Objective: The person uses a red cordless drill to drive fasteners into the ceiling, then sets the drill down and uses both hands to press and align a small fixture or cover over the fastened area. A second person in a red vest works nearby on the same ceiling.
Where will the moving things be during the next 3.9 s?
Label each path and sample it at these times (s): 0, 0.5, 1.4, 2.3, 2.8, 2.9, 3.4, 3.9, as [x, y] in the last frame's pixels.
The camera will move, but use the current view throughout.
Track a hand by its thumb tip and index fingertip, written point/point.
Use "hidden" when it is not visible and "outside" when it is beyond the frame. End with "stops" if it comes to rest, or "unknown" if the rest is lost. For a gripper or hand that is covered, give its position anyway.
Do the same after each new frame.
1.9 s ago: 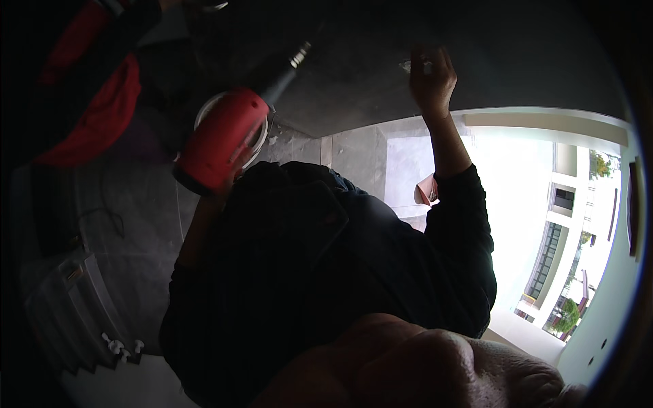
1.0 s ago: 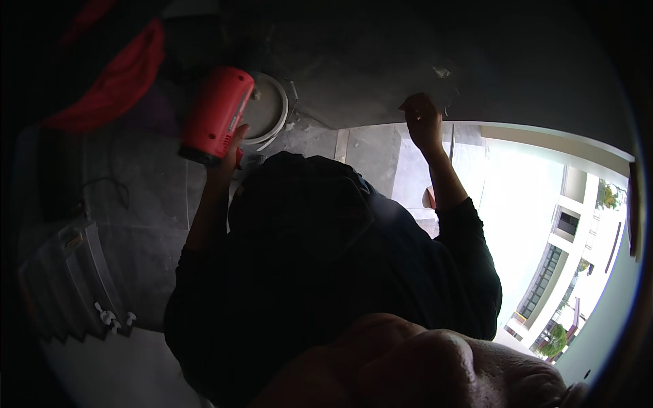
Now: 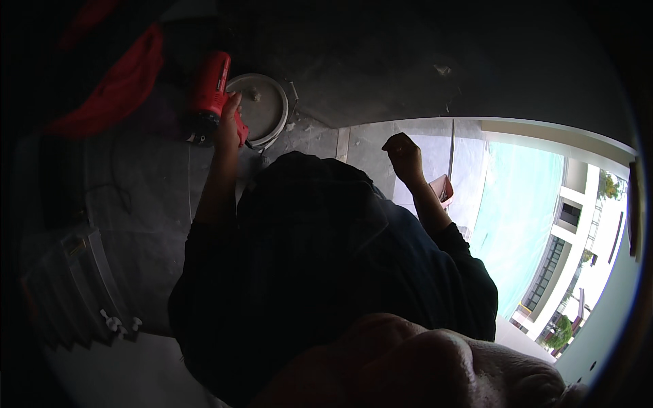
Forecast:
red heat gun: [211, 90] [297, 106] [280, 87] [253, 84] [275, 94] [252, 83] [336, 125] [345, 120]
left hand: [237, 95]/[233, 93] [299, 130]/[294, 113] [298, 106]/[293, 88] [279, 98]/[273, 81] [290, 114]/[287, 95] [286, 100]/[278, 78] [325, 117]/[323, 97] [345, 121]/[347, 103]
right hand: [391, 149]/[387, 147] [390, 154]/[387, 154] [377, 163]/[375, 162] [366, 165]/[363, 163] [365, 163]/[362, 162] [364, 164]/[362, 163] stops

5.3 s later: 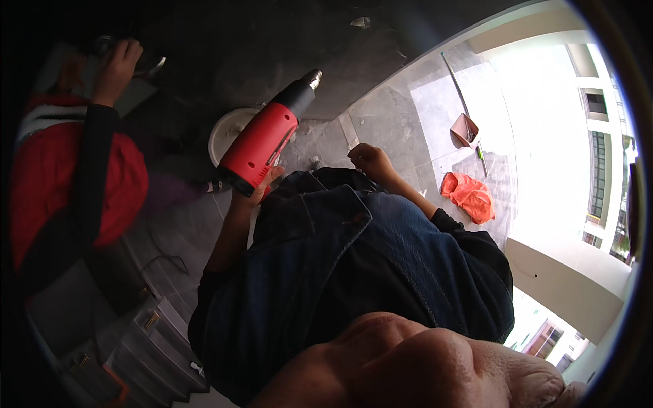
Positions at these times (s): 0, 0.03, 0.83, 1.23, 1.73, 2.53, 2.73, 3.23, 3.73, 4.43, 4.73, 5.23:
red heat gun: [263, 140] [262, 141] [247, 159] [237, 176] [231, 156] [239, 161] [236, 154] [250, 143] [290, 112] hidden hidden hidden
left hand: [277, 170]/[273, 154] [275, 171]/[270, 155] [266, 179]/[260, 174] [254, 190]/[249, 188] [239, 163]/[245, 164] [247, 167]/[239, 181] [246, 153]/[241, 155] [368, 21]/[364, 40] [360, 9]/[361, 18] [358, 8]/[359, 17] [360, 10]/[360, 15] [354, 8]/[356, 11]
right hand: [353, 157]/[351, 156] [352, 157]/[350, 156] [344, 157]/[342, 155] [345, 164]/[343, 163] [348, 187]/[348, 185] [353, 172]/[353, 170] [351, 143]/[352, 142] [380, 67]/[377, 71] [397, 49]/[389, 49] [377, 52]/[373, 54] [376, 55]/[374, 56] [371, 60]/[369, 59]

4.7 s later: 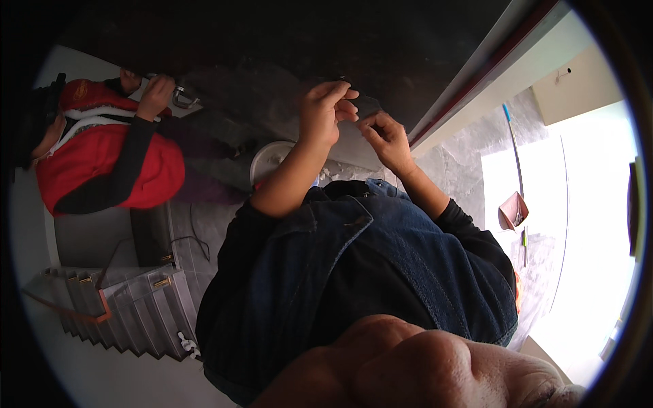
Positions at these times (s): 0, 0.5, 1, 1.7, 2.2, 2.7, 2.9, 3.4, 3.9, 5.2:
clear plastic film piece: hidden hidden hidden [345, 85] [338, 89] [349, 87] [350, 88] [349, 94] [360, 102] [337, 79]
left hand: [343, 81]/[347, 85] [335, 79]/[339, 81] [336, 85]/[338, 88] [339, 89]/[338, 89] [331, 87]/[333, 92] [344, 84]/[341, 90] [345, 88]/[342, 94] [343, 103]/[342, 108] [362, 105]/[362, 106] [338, 81]/[339, 86]
right hand: [365, 128]/[364, 128] [362, 132]/[363, 130] [362, 128]/[362, 127] [362, 108]/[360, 98] [354, 93]/[346, 85] [356, 99]/[350, 92] [366, 97]/[359, 87] [364, 112]/[356, 104] [366, 130]/[358, 122] [347, 139]/[356, 136]

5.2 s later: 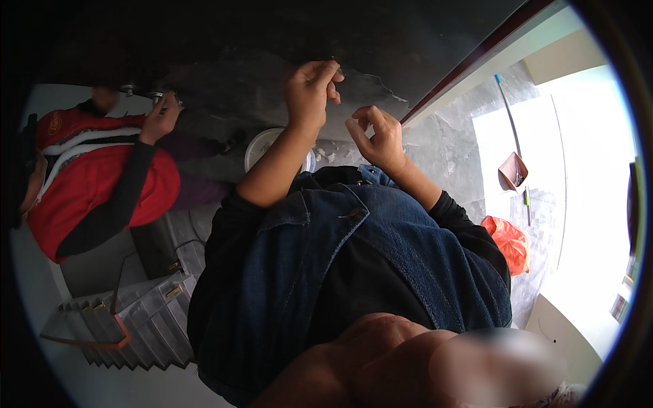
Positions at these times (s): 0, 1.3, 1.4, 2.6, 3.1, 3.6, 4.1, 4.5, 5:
clear plastic film piece: [335, 61] hidden hidden hidden [351, 53] [345, 60] [344, 65] [359, 76] [335, 65]
left hand: [335, 63]/[336, 67] [343, 47]/[341, 49] [343, 49]/[342, 50] [341, 46]/[341, 50] [340, 51]/[342, 54] [342, 60]/[339, 65] [344, 72]/[343, 77] [351, 92]/[351, 96] [320, 58]/[325, 66]
right hand: [350, 123]/[361, 119] [366, 107]/[372, 102] [366, 108]/[372, 103] [373, 70]/[374, 62] [358, 60]/[354, 46] [349, 80]/[346, 73] [361, 74]/[352, 63] [367, 93]/[362, 85] [364, 117]/[368, 115]

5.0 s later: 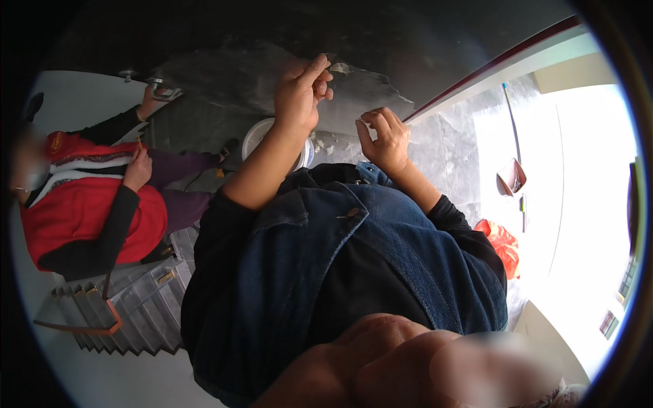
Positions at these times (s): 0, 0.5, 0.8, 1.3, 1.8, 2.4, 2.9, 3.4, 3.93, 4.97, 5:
left hand: [322, 58]/[326, 67] [322, 58]/[324, 62] [322, 57]/[325, 56] [324, 55]/[323, 57] [322, 63]/[324, 65] [325, 62]/[325, 65] [325, 81]/[325, 86] [325, 57]/[327, 64] stops
right hand: [364, 121]/[368, 121] [358, 120]/[363, 117] [357, 119]/[361, 116] [357, 118]/[361, 116] [357, 117]/[361, 115] [361, 95]/[364, 92] [342, 81]/[333, 74] [351, 84]/[350, 85] [344, 92]/[346, 93] [349, 100]/[353, 100] [349, 100]/[352, 100]

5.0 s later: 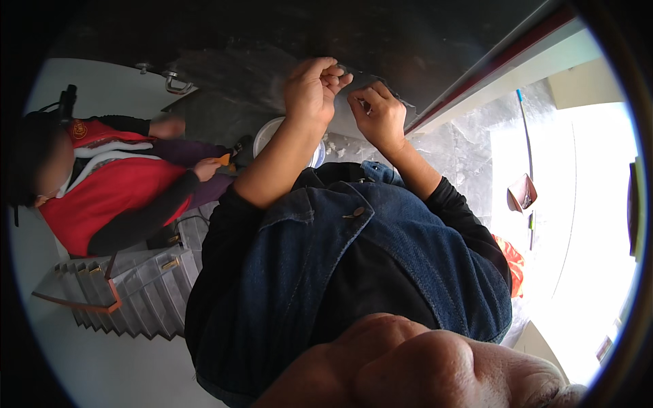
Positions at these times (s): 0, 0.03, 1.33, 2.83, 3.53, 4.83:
clear plastic film piece: [342, 69] [342, 70] [335, 72] [333, 74] [352, 100] [361, 96]
left hand: [329, 58]/[330, 61] [329, 58]/[329, 61] [328, 69]/[324, 72] [332, 77]/[332, 78] [339, 112]/[340, 114] [349, 79]/[347, 81]
right hand: [354, 98]/[357, 98] [354, 99]/[357, 98] [352, 84]/[341, 73] [347, 83]/[338, 68] [351, 114]/[346, 108] [371, 102]/[367, 95]

